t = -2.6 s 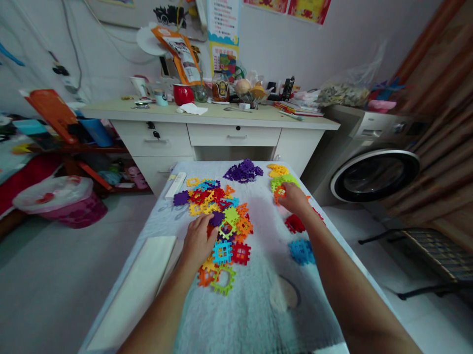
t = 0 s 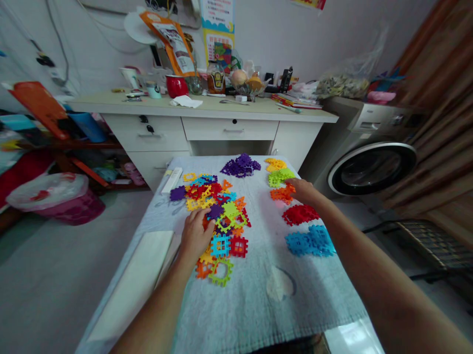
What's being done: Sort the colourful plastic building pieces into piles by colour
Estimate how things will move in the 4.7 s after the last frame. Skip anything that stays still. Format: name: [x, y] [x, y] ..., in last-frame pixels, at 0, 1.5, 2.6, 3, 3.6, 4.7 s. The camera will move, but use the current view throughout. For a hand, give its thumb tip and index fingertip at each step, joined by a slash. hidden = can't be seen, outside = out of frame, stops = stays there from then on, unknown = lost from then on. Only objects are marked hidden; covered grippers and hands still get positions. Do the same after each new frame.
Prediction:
green square frame piece: hidden [252, 205] [259, 205] [292, 171] [287, 171] [284, 172]
right hand: [292, 194]/[284, 183] [257, 209]/[254, 207] [259, 210]/[258, 198] [290, 173]/[291, 168] [288, 173]/[288, 169] [239, 215]/[234, 201]

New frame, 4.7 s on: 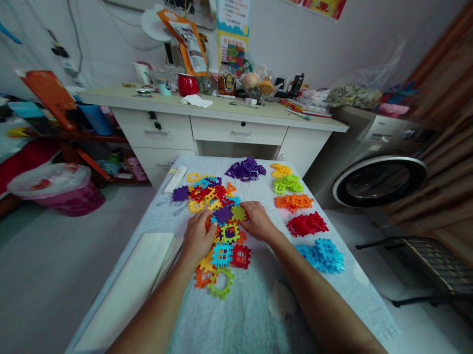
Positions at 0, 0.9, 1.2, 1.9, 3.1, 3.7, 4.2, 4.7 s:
solid green square piece: [239, 212] [292, 176] [293, 175] [293, 179] hidden hidden hidden hidden
small orange piece: [245, 208] [245, 208] [245, 208] [245, 208] [301, 196] [304, 199] [305, 199] hidden
right hand: [243, 222]/[238, 206] [291, 181]/[295, 173] [292, 180]/[298, 173] [251, 211]/[248, 201] [302, 199]/[299, 196] [308, 200]/[305, 198] [260, 215]/[257, 210] [258, 228]/[254, 208]

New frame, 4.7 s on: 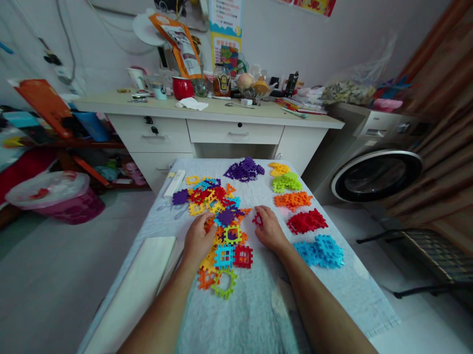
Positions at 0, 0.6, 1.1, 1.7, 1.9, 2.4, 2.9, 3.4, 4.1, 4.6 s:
red triangle piece: [257, 219] [258, 216] [260, 216] [311, 208] [320, 213] hidden hidden hidden hidden hidden
orange triangle piece: [245, 211] [245, 211] [245, 211] [245, 211] [245, 211] [245, 211] [248, 214] [250, 216] [258, 208] [296, 193]
right hand: [259, 227]/[254, 208] [263, 216]/[258, 209] [261, 220]/[261, 213] [306, 212]/[302, 201] [321, 216]/[314, 208] [305, 212]/[300, 201] [252, 222]/[245, 208] [253, 220]/[250, 211] [265, 212]/[263, 213] [304, 194]/[301, 196]

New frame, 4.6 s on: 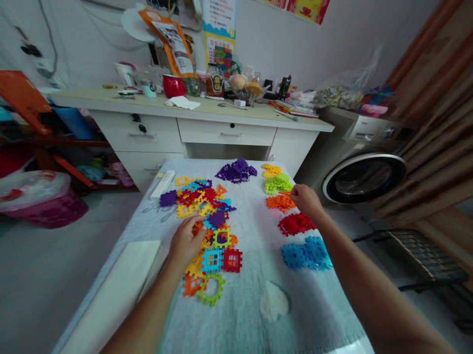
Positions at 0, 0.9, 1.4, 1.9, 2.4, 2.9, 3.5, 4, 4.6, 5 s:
solid purple square piece: [217, 219] [217, 219] [235, 183] [248, 175] [246, 178] [246, 178] hidden hidden hidden hidden
purple triangle piece: [230, 208] [230, 208] [230, 208] [230, 208] [230, 208] [228, 208] [243, 184] [251, 174] [248, 175] hidden
left hand: [204, 226]/[204, 220] [202, 227]/[203, 215] [204, 227]/[205, 217] [202, 227]/[203, 218] [200, 227]/[202, 218] [201, 227]/[202, 218] [203, 227]/[204, 217] [201, 228]/[203, 218] [202, 227]/[203, 217] [197, 224]/[194, 212]
right hand: [295, 196]/[292, 197] [225, 225]/[212, 214] [234, 193]/[234, 182] [245, 181]/[250, 175] [245, 192]/[245, 187] [228, 213]/[226, 204] [242, 188]/[245, 185] [251, 175]/[254, 171] [236, 188]/[232, 185] [192, 191]/[195, 181]

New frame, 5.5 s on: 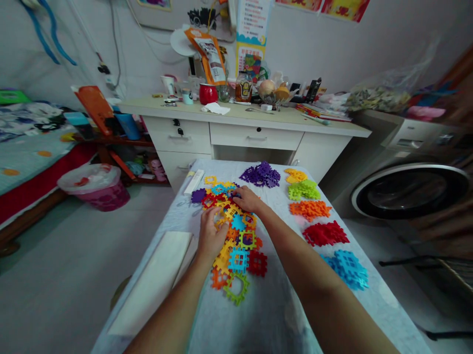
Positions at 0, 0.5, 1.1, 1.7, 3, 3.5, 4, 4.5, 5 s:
heap of mixed colour pieces: [235, 225] [236, 228] [236, 226] [236, 228] [238, 230] [239, 234] [238, 234] [240, 235] [242, 239]
left hand: [225, 222]/[221, 209] [227, 220]/[228, 206] [211, 202]/[212, 189] [219, 209]/[224, 196] [237, 194]/[234, 192] [242, 207]/[243, 208] [224, 198]/[223, 194] [239, 211]/[239, 208] [246, 265]/[246, 225]
right hand: [234, 199]/[231, 196] [258, 209]/[254, 201] [257, 215]/[252, 205] [260, 215]/[253, 207] [260, 211]/[256, 205] stops

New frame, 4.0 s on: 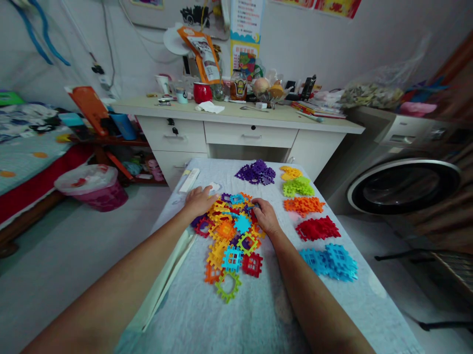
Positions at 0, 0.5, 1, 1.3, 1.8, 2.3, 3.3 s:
left hand: [218, 195]/[217, 191] [232, 207]/[233, 205] [237, 259]/[238, 221] [230, 321]/[241, 247] [244, 275]/[241, 234] [224, 233]/[214, 218] [222, 234]/[216, 219]
right hand: [255, 208]/[250, 203] [255, 208]/[251, 202] [257, 208]/[253, 203] [260, 215]/[256, 208] [270, 231]/[265, 218] [274, 227]/[269, 223] [274, 226]/[277, 210]

